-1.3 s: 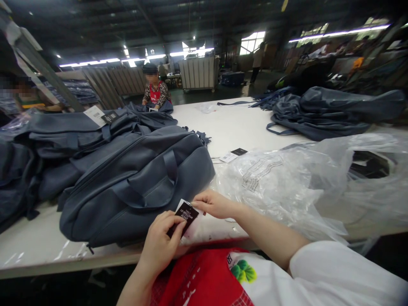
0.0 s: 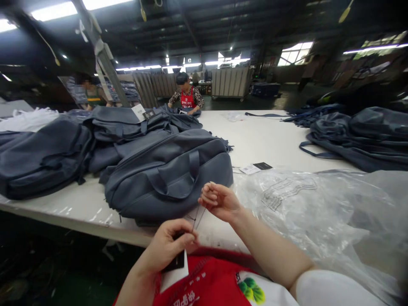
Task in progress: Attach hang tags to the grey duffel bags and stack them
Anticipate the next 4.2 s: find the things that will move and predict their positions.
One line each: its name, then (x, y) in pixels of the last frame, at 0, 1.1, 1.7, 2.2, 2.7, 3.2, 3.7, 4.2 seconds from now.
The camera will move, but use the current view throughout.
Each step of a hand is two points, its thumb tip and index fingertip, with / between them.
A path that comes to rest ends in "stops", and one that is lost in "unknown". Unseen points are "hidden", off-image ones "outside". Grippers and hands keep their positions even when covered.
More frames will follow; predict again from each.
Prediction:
grey duffel bag: (167, 177) (167, 194) (171, 186) (170, 195) (170, 190) (169, 188) (173, 183) (172, 184)
black and white hang tag: (175, 265) (153, 224) (160, 233) (165, 240) (162, 248) (161, 240) (165, 212) (172, 228)
left hand: (198, 235)/(198, 240) (146, 198)/(147, 184) (162, 207)/(172, 200) (160, 204)/(170, 197) (156, 200)/(167, 195) (151, 194)/(161, 190) (152, 180)/(159, 180) (151, 196)/(162, 190)
right hand: (211, 183)/(207, 190) (174, 190)/(171, 196) (174, 212)/(159, 202) (170, 200)/(170, 202) (174, 206)/(170, 198) (179, 206)/(186, 217) (171, 284)/(152, 241) (170, 218)/(168, 208)

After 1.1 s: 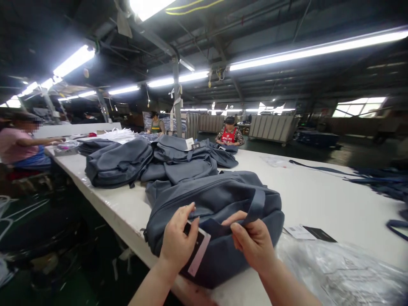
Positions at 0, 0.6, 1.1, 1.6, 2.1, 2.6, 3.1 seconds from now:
grey duffel bag: (214, 223) (214, 217) (210, 225) (213, 220) (212, 218) stops
black and white hang tag: (196, 249) (200, 262) (203, 274) (200, 281) (200, 271) (202, 242) (210, 263)
left hand: (194, 219)/(197, 207) (205, 235)/(210, 232) (204, 230)/(210, 228) (202, 225)/(208, 224) (197, 218)/(202, 217) (198, 205)/(201, 207) (198, 219)/(204, 217)
right hand: (229, 222)/(221, 226) (216, 245)/(204, 228) (212, 231)/(210, 233) (214, 239)/(213, 229) (226, 241)/(228, 257) outside/(188, 269) (211, 250)/(206, 239)

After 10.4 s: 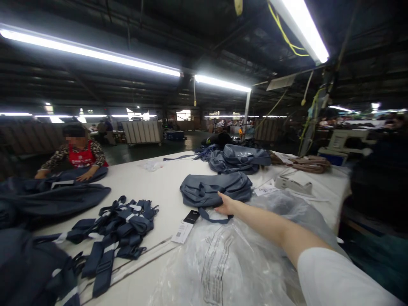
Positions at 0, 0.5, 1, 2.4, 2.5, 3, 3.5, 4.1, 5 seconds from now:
grey duffel bag: (215, 189) (177, 211) (17, 304) hidden hidden outside outside outside outside

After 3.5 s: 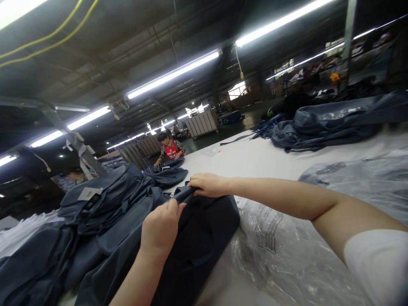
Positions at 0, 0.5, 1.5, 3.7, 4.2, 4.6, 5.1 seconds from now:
grey duffel bag: (182, 242) (170, 252) (171, 263) hidden hidden (175, 265) (161, 291)
folded grey shoulder strap: hidden hidden hidden (208, 189) (205, 185) (148, 170) outside
left hand: (181, 204)/(175, 212) (92, 295)/(92, 293) (145, 273)/(142, 262) unknown
right hand: (193, 196)/(189, 190) (188, 194)/(186, 190) (161, 271)/(150, 263) (208, 188)/(209, 186) (198, 182)/(200, 182) (148, 175)/(146, 172) outside

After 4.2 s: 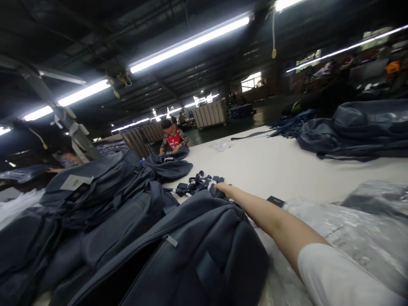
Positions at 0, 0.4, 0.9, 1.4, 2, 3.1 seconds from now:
folded grey shoulder strap: (215, 189) (139, 170) outside outside hidden hidden
right hand: (207, 183)/(209, 183) (138, 178)/(137, 172) outside outside unknown

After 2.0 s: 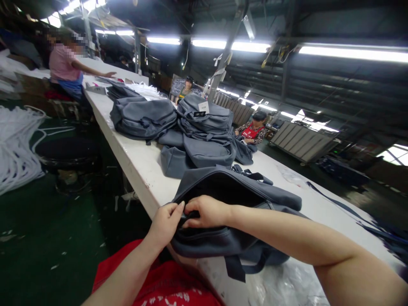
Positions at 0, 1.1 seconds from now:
left hand: (184, 202)/(181, 220) (166, 213)/(165, 217)
right hand: (185, 228)/(188, 221) (172, 212)/(181, 217)

